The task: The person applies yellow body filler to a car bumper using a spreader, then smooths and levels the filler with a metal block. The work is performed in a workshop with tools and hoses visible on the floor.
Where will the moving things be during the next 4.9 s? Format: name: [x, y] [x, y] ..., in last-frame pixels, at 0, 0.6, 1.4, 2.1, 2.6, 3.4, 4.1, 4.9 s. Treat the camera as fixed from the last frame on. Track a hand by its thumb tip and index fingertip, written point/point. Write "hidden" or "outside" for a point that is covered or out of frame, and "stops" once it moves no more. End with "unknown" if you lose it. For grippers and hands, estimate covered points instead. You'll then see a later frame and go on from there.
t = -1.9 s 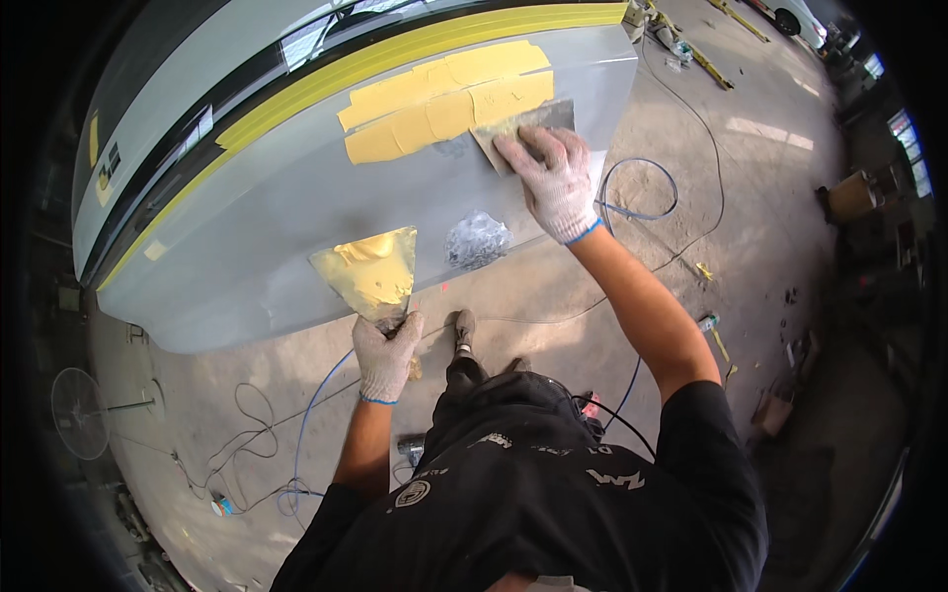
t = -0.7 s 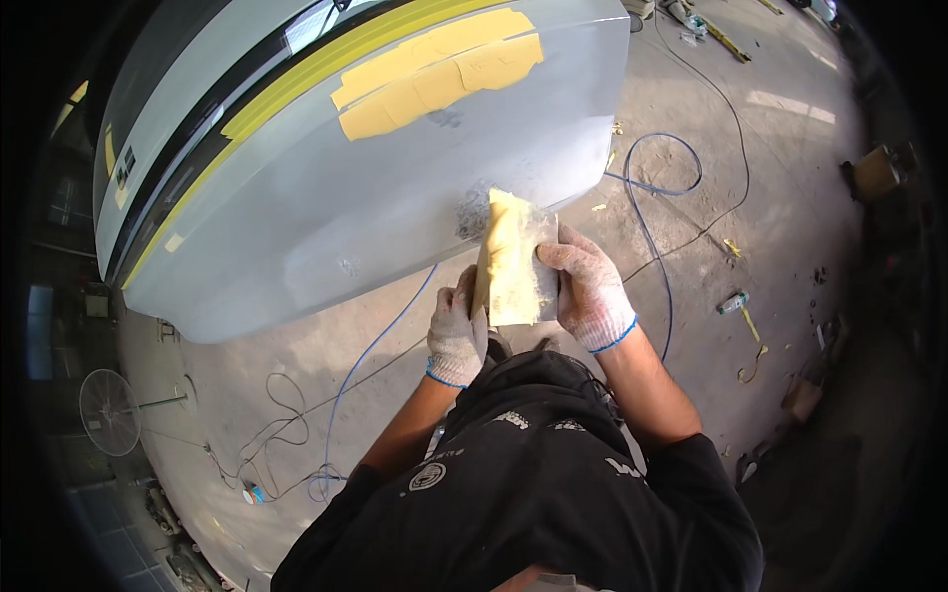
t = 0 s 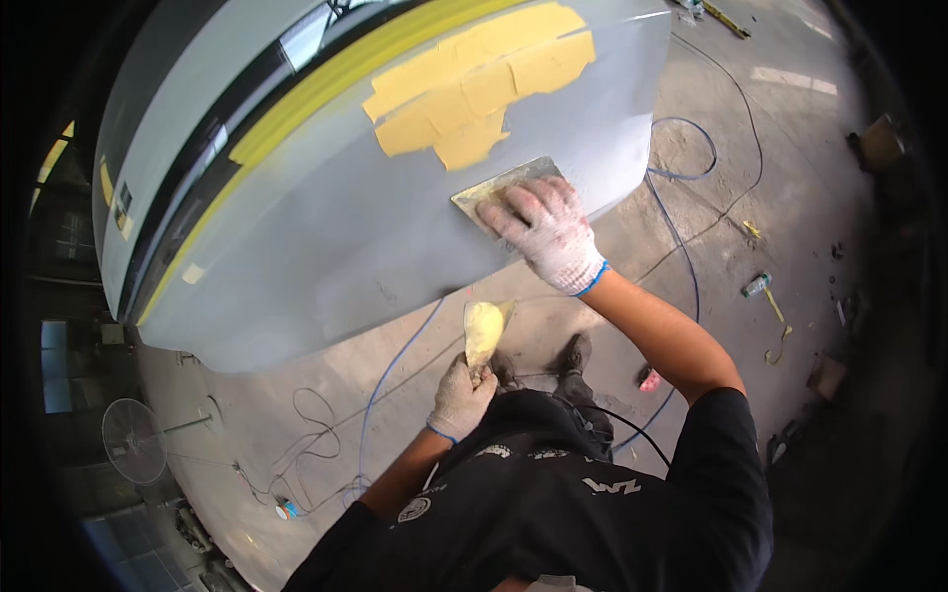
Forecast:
small rectangular metal spreader: [507, 194] [520, 138] [565, 181] [527, 312] [558, 209] [528, 168] [492, 191] [521, 164]
triangular putty knife: [483, 330] [477, 336] [465, 318] [505, 314] [478, 325] [495, 348] [505, 343] [502, 340]
left hand: [490, 373]/[480, 361] [480, 383]/[472, 372] [492, 356]/[483, 341] [483, 326]/[474, 290] [490, 368]/[477, 345] [495, 384]/[488, 374] [512, 380]/[505, 369] [519, 376]/[511, 364]
right hand: [513, 232]/[476, 212] [532, 176]/[488, 152] [588, 200]/[573, 172] [534, 299]/[521, 275] [589, 238]/[567, 207] [529, 204]/[501, 186] [495, 225]/[465, 210] [531, 206]/[501, 187]

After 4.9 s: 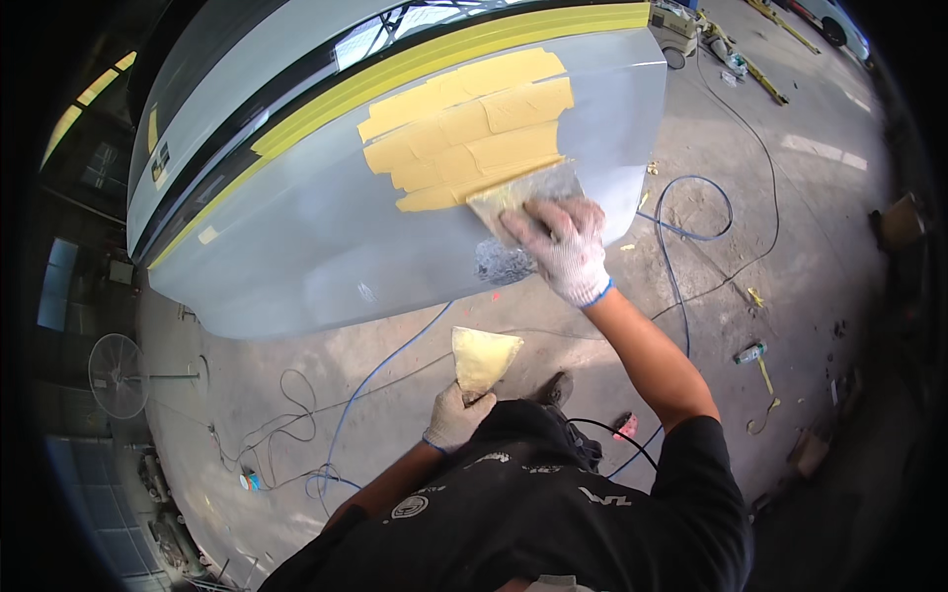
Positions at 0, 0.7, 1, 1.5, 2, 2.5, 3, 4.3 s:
small rectangular metal spreader: [526, 198] [542, 303] [532, 335] [488, 492] [455, 542] [420, 507] [373, 518] [458, 502]
triangular putty knife: [481, 361] [496, 306] [479, 337] [479, 455] [485, 530] [506, 514] [400, 549] [474, 528]
left hand: [491, 398]/[486, 386] [508, 352]/[500, 332] [470, 376]/[474, 357] [434, 472]/[460, 459] [438, 521]/[460, 510] [477, 504]/[479, 501] [415, 425]/[413, 406] [536, 468]/[543, 461]
right hand: [529, 239]/[502, 217] [563, 324]/[546, 299] [531, 366]/[529, 338] [501, 499]/[518, 484] [502, 524]/[495, 513] [441, 489]/[433, 474] [385, 523]/[379, 515] [467, 504]/[465, 499]

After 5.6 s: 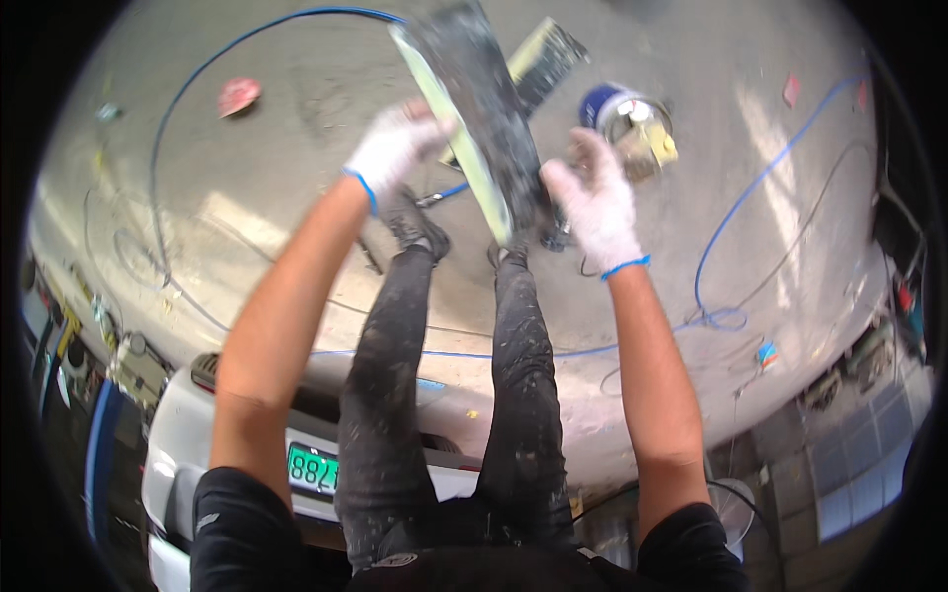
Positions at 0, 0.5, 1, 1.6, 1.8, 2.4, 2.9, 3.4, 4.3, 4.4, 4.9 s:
long dark metal leveling blade: [477, 118] [154, 351] [147, 527] outside outside outside outside stops
left hand: [454, 118]/[456, 117] [281, 381]/[315, 328] [153, 489]/[141, 450] outside outside outside outside stops
right hand: [544, 170]/[573, 137] [197, 414]/[201, 389] [164, 523]/[159, 528] [199, 589]/[197, 589] outside [170, 582]/outside [175, 575]/[197, 587] stops

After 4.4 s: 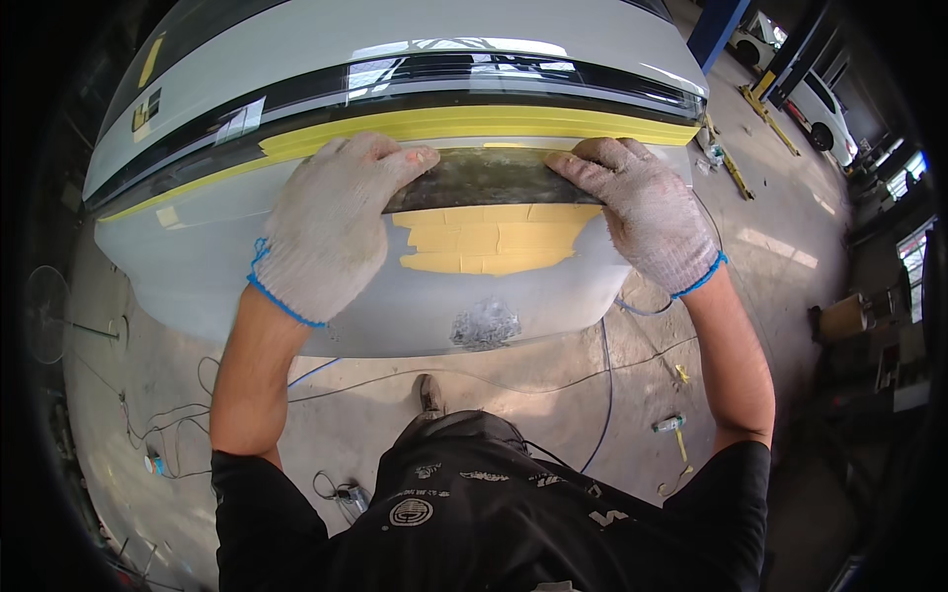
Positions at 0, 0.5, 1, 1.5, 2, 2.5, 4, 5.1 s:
long dark metal leveling blade: [489, 178] [491, 174] [489, 172] [497, 226] [493, 170] [492, 219] [498, 204] [493, 165]
left hand: [356, 197]/[411, 163] [364, 189]/[422, 160] [366, 189]/[424, 157] [368, 248]/[432, 213] [366, 188]/[426, 152] [363, 239]/[426, 203] [350, 232]/[426, 179] [348, 186]/[415, 147]
right hand: [610, 193]/[557, 159] [606, 193]/[555, 155] [597, 190]/[547, 153] [616, 240]/[558, 203] [598, 185]/[550, 150] [605, 235]/[550, 200] [618, 225]/[566, 176] [603, 177]/[555, 142]

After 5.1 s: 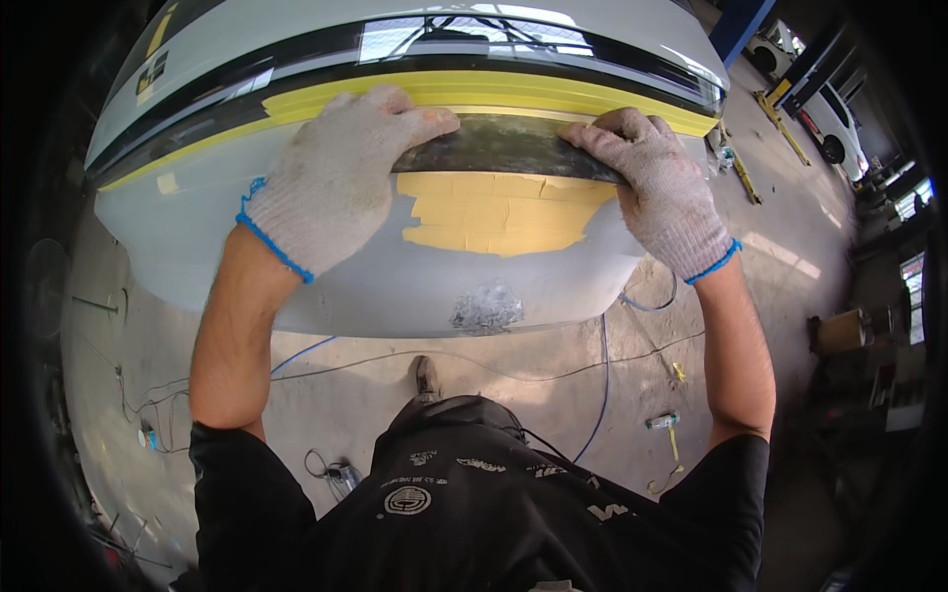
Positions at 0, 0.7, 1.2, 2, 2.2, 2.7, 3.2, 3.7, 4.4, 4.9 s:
long dark metal leveling blade: [505, 147] [497, 252] [503, 234] [499, 209] [505, 184] [509, 166] [507, 156] [506, 148] [510, 205] [511, 142]
left hand: [357, 159]/[427, 124] [365, 273]/[437, 226] [416, 253]/[457, 222] [379, 225]/[447, 187] [369, 206]/[440, 160] [377, 180]/[431, 146] [391, 166]/[436, 138] [373, 167]/[434, 139] [376, 230]/[435, 187] [367, 151]/[435, 123]
right hand: [615, 167]/[569, 128] [618, 286]/[571, 230] [615, 268]/[575, 216] [610, 241]/[566, 190] [634, 216]/[583, 162] [632, 200]/[580, 151] [622, 196]/[574, 144] [628, 185]/[568, 139] [635, 237]/[580, 183] [627, 173]/[578, 133]

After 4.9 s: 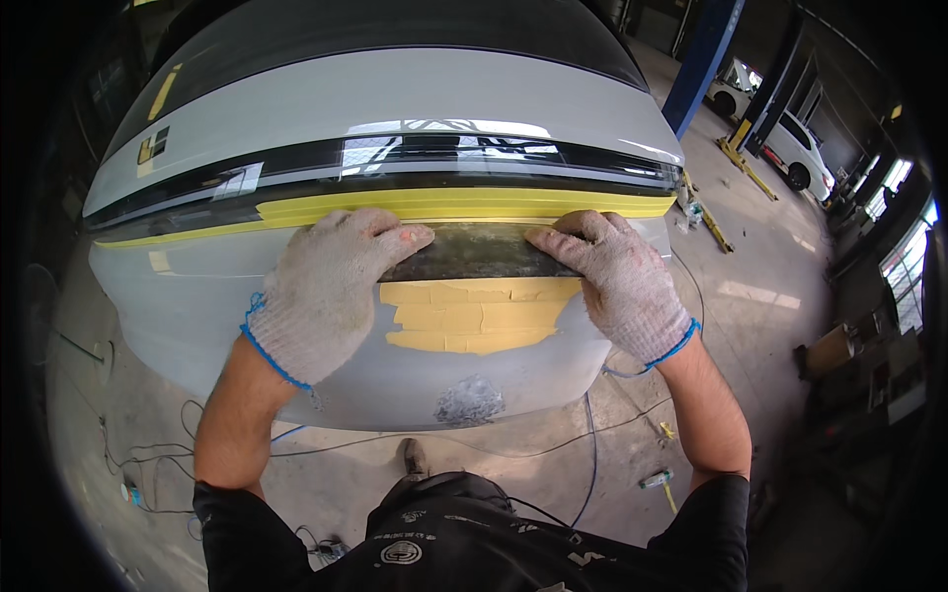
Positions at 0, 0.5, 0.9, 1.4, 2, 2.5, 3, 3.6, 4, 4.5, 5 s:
long dark metal leveling blade: [478, 252] [482, 256] [480, 246] [475, 267] [465, 327] [454, 257] [454, 271] [472, 287] [476, 243] [477, 308] [466, 376]
left hand: [354, 263]/[411, 237] [360, 269]/[410, 245] [358, 260]/[407, 232] [351, 283]/[402, 254] [320, 353]/[391, 304] [310, 283]/[377, 239] [326, 288]/[385, 253] [331, 316]/[392, 269] [353, 255]/[402, 228] [362, 338]/[407, 311] [363, 388]/[399, 354]
right hand: [585, 266]/[538, 235] [591, 273]/[542, 240] [581, 259]/[536, 229] [592, 280]/[542, 251] [593, 339]/[537, 297] [576, 273]/[525, 236] [575, 281]/[524, 248] [599, 299]/[545, 260] [589, 255]/[541, 226] [596, 318]/[548, 286] [584, 390]/[538, 352]

